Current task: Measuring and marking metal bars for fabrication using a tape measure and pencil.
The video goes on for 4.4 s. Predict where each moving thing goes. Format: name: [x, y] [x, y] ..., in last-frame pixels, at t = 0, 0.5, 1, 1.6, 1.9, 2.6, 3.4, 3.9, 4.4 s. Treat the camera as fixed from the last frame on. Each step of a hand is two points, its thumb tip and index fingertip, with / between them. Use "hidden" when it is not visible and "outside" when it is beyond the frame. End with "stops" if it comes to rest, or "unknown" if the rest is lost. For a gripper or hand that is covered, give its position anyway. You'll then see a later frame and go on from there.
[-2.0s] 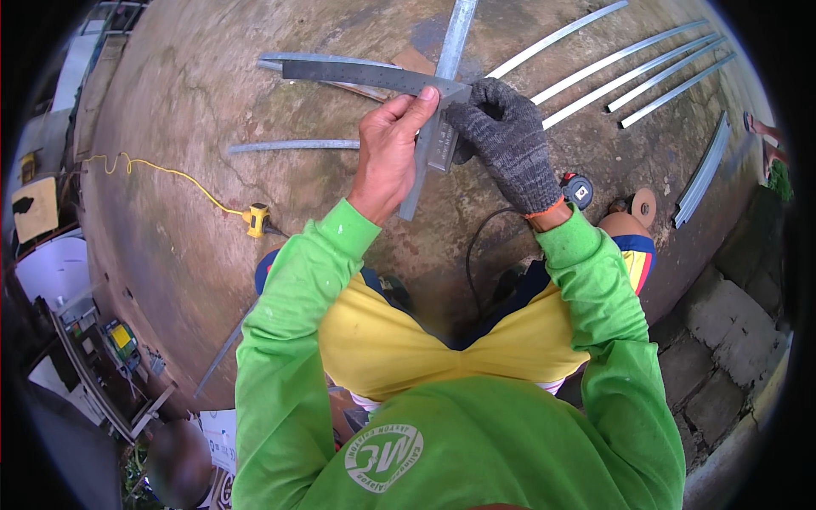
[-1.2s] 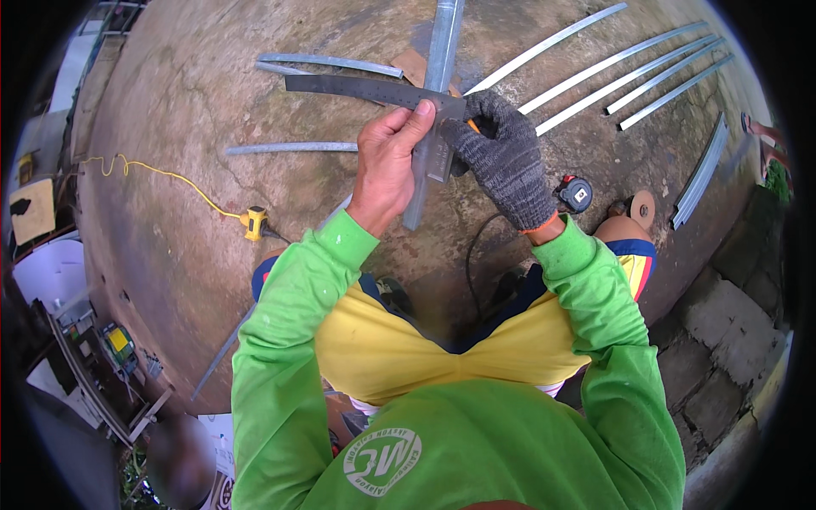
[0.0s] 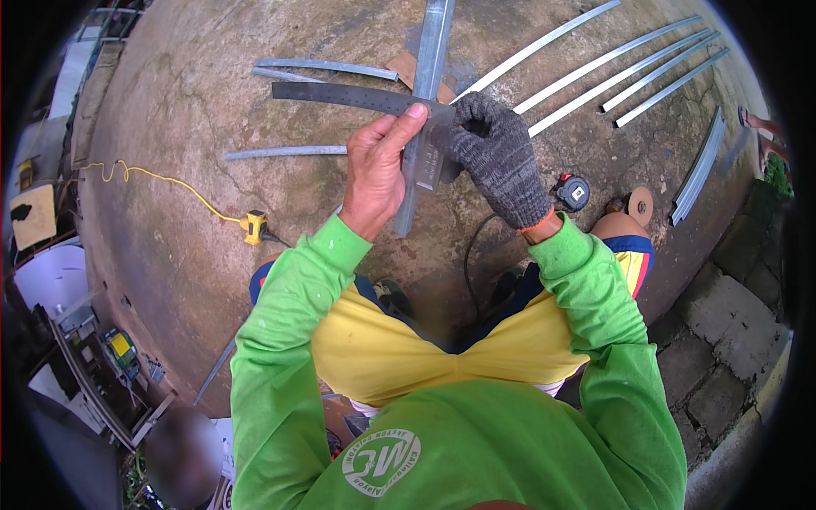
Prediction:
steel try square: [376, 99] [378, 99] [380, 96] [380, 97] [361, 86] [358, 76] [358, 73] [350, 74] [361, 73]
short galvanized metal angle bar: [425, 92] [426, 92] [429, 90] [423, 94] [409, 86] [413, 84] [417, 79] [412, 77] [422, 77]
orange pencil: hidden hidden hidden [459, 127] [487, 102] hidden hidden hidden [532, 75]
left hand: [414, 113]/[427, 116] [414, 112]/[430, 116] [419, 108]/[432, 111] [414, 106]/[426, 113] [398, 93]/[406, 95] [408, 89]/[415, 92] [409, 88]/[414, 96] [403, 89]/[409, 95] [413, 94]/[412, 105]
right hand: [440, 131]/[447, 125] [443, 133]/[448, 124] [443, 128]/[452, 123] [434, 129]/[446, 128] [467, 111]/[467, 102] [576, 89]/[567, 93] [560, 91]/[552, 104] [553, 87]/[549, 103] [550, 72]/[538, 70]

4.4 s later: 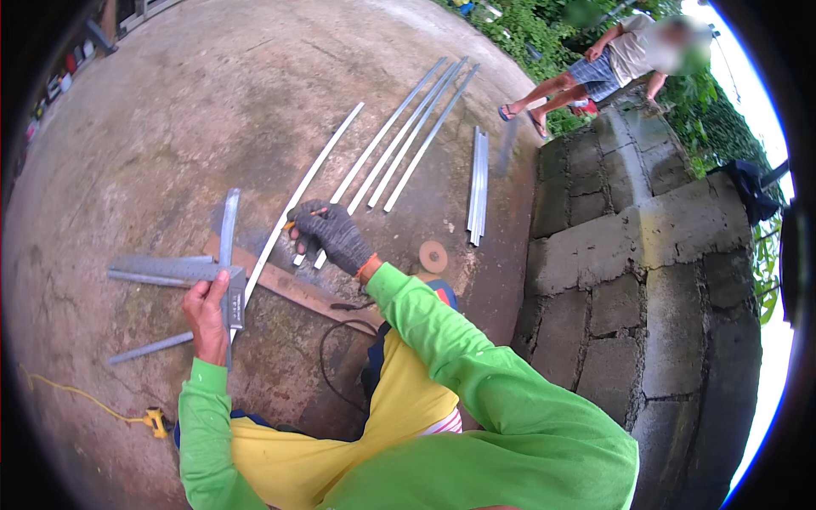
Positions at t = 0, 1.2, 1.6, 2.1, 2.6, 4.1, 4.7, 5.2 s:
steel try square: [189, 269] [179, 280] [165, 285] [173, 284] [167, 284] [185, 279] [193, 281] [193, 282]
short galvanized metal angle bar: [226, 259] [226, 264] [201, 274] [210, 272] [199, 273] [217, 262] stops
orange pencil: [289, 226] [243, 272] [245, 266] [239, 271] [246, 260] hidden hidden hidden
left hand: [224, 274]/[227, 282] [223, 288]/[224, 288] [203, 286]/[204, 286] [211, 286]/[212, 286] [199, 285]/[201, 286] [220, 287]/[222, 275] [220, 279]/[228, 279] [220, 277]/[226, 282]
right hand: [298, 218]/[293, 219] [236, 278]/[232, 266] [245, 271]/[238, 261] [235, 276]/[228, 265] [251, 261]/[242, 252] [234, 283]/[238, 285] [235, 281]/[239, 283] [232, 283]/[234, 280]

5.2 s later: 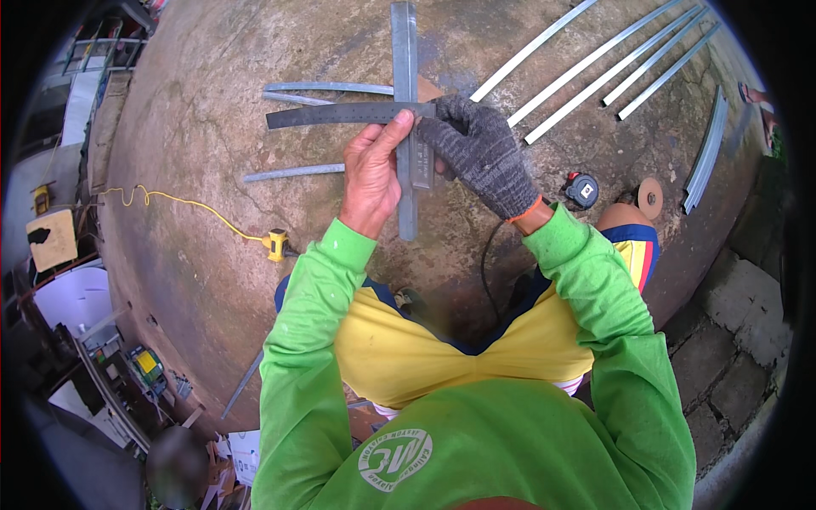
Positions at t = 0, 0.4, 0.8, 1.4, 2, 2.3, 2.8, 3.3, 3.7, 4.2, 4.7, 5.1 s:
steel try square: [363, 112] [361, 113] [360, 113] [361, 115] [361, 116] [359, 116] [350, 116] [358, 117] [354, 116] [343, 112] [374, 78] [507, 21]
short galvanized metal angle bar: [405, 99] [402, 99] [402, 100] [405, 104] [415, 110] [418, 113] [405, 112] [414, 112] [413, 113] [391, 108] [406, 108] [399, 125]
left hand: [404, 114]/[412, 122] [400, 114]/[408, 122] [397, 114]/[410, 122] [401, 117]/[413, 121] [418, 130]/[412, 120] [420, 132]/[414, 122] [408, 130]/[402, 122] [416, 133]/[410, 124] [415, 132]/[409, 123] [388, 123]/[388, 115] [403, 115]/[404, 106] [390, 113]/[399, 111]
right hand: [422, 126]/[425, 122] [419, 126]/[422, 125] [420, 126]/[422, 124] [432, 125]/[429, 122] [454, 114]/[449, 96] [446, 120]/[443, 103] [466, 115]/[461, 101] [451, 129]/[447, 113] [451, 133]/[447, 116] [449, 140]/[447, 131] [459, 106]/[454, 104] [531, 63]/[518, 55]

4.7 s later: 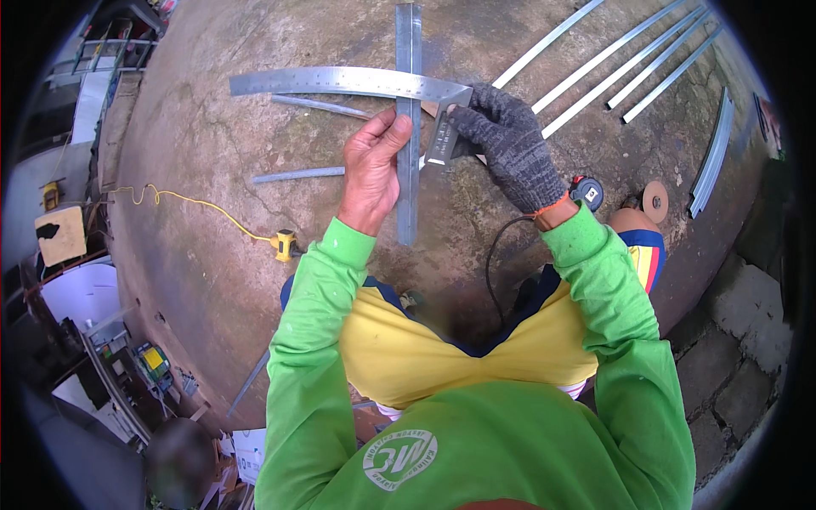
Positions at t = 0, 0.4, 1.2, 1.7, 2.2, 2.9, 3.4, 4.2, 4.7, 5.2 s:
steel try square: [376, 83] [505, 24] [378, 106] [371, 118] [375, 118] [375, 120] [379, 118] [360, 118] [366, 113] [352, 109]
short galvanized metal angle bar: [408, 112] [402, 128] [406, 123] [414, 110] [416, 108] [415, 109] [419, 107] [404, 111] [423, 110] [406, 107]
orange pencil: hidden hidden hidden hidden hidden hidden hidden [452, 88] [438, 119] [471, 113]
left hand: [404, 119]/[406, 110] [393, 117]/[402, 115] [401, 121]/[411, 110] [414, 125]/[418, 118] [412, 124]/[420, 123] [409, 123]/[418, 125] [412, 124]/[420, 123] [403, 122]/[406, 121] [420, 129]/[419, 123] [406, 124]/[403, 117]
right hand: [458, 109]/[454, 108] [529, 66]/[517, 58] [440, 133]/[439, 128] [432, 140]/[443, 131] [434, 140]/[441, 130] [434, 141]/[440, 131] [437, 141]/[442, 129] [465, 114]/[453, 105] [460, 126]/[453, 107] [489, 120]/[479, 101]

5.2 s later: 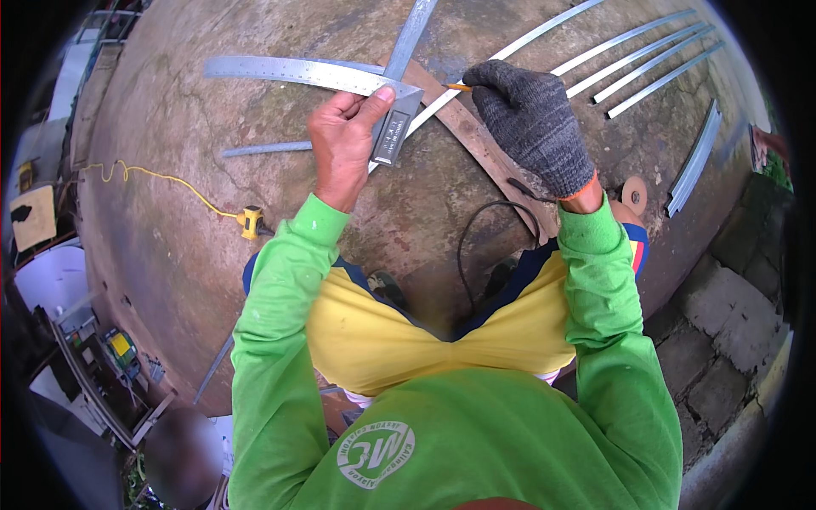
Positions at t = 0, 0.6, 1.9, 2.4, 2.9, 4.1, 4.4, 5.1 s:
steel try square: [334, 75] [324, 75] [319, 73] [320, 69] [375, 46] [409, 184] stops
short galvanized metal angle bar: [391, 76] [378, 72] [400, 69] [386, 71] [393, 112] [354, 70] [403, 70] [454, 80]
orange pencil: [460, 87] [404, 96] [417, 84] [469, 74] hidden [451, 211] [462, 222] [462, 222]
left hand: [389, 94]/[387, 87] [376, 85]/[378, 82] [393, 95]/[388, 87] [382, 85]/[380, 79] [376, 82]/[396, 99] [366, 63]/[373, 62] [414, 52]/[423, 60] [468, 80]/[462, 66]
right hand: [478, 95]/[470, 76] [410, 113]/[413, 119] [435, 100]/[438, 87] [475, 95]/[469, 86] [451, 89]/[449, 94] [451, 218]/[457, 217] [459, 231]/[463, 232] [471, 143]/[460, 124]

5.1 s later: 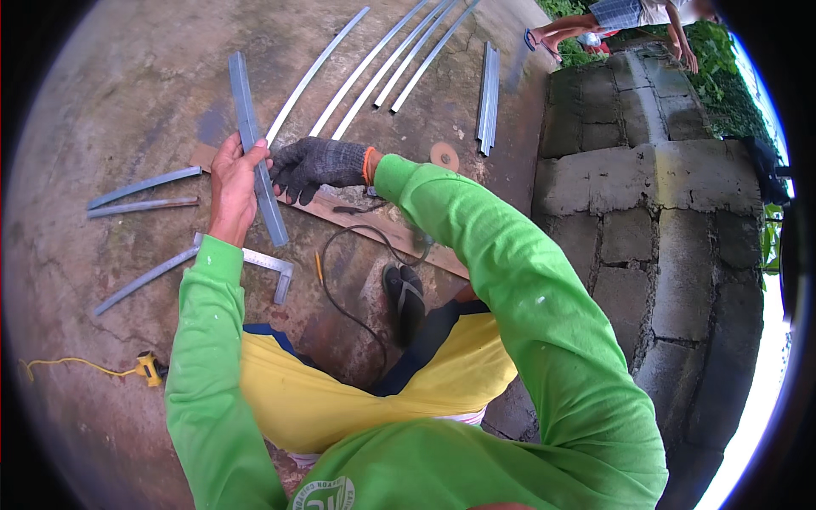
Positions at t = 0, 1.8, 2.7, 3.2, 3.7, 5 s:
steel try square: [261, 260] [261, 260] [261, 260] [261, 260] [261, 260] [280, 210]
short galvanized metal angle bar: [254, 147] [189, 272] [179, 285] [196, 305] [205, 327] [204, 297]
long silver metal bar: [370, 57] [382, 70] [389, 61] [368, 85] stops
left hand: [264, 141]/[257, 133] [200, 262]/[197, 265] [189, 270]/[187, 275] [211, 308]/[196, 303] [211, 316]/[207, 311] [201, 309]/[197, 299]
right hand: [286, 192]/[272, 182] [314, 163]/[304, 159] [345, 118]/[341, 111] [303, 149]/[294, 140] [294, 132]/[277, 122] [305, 245]/[301, 241]

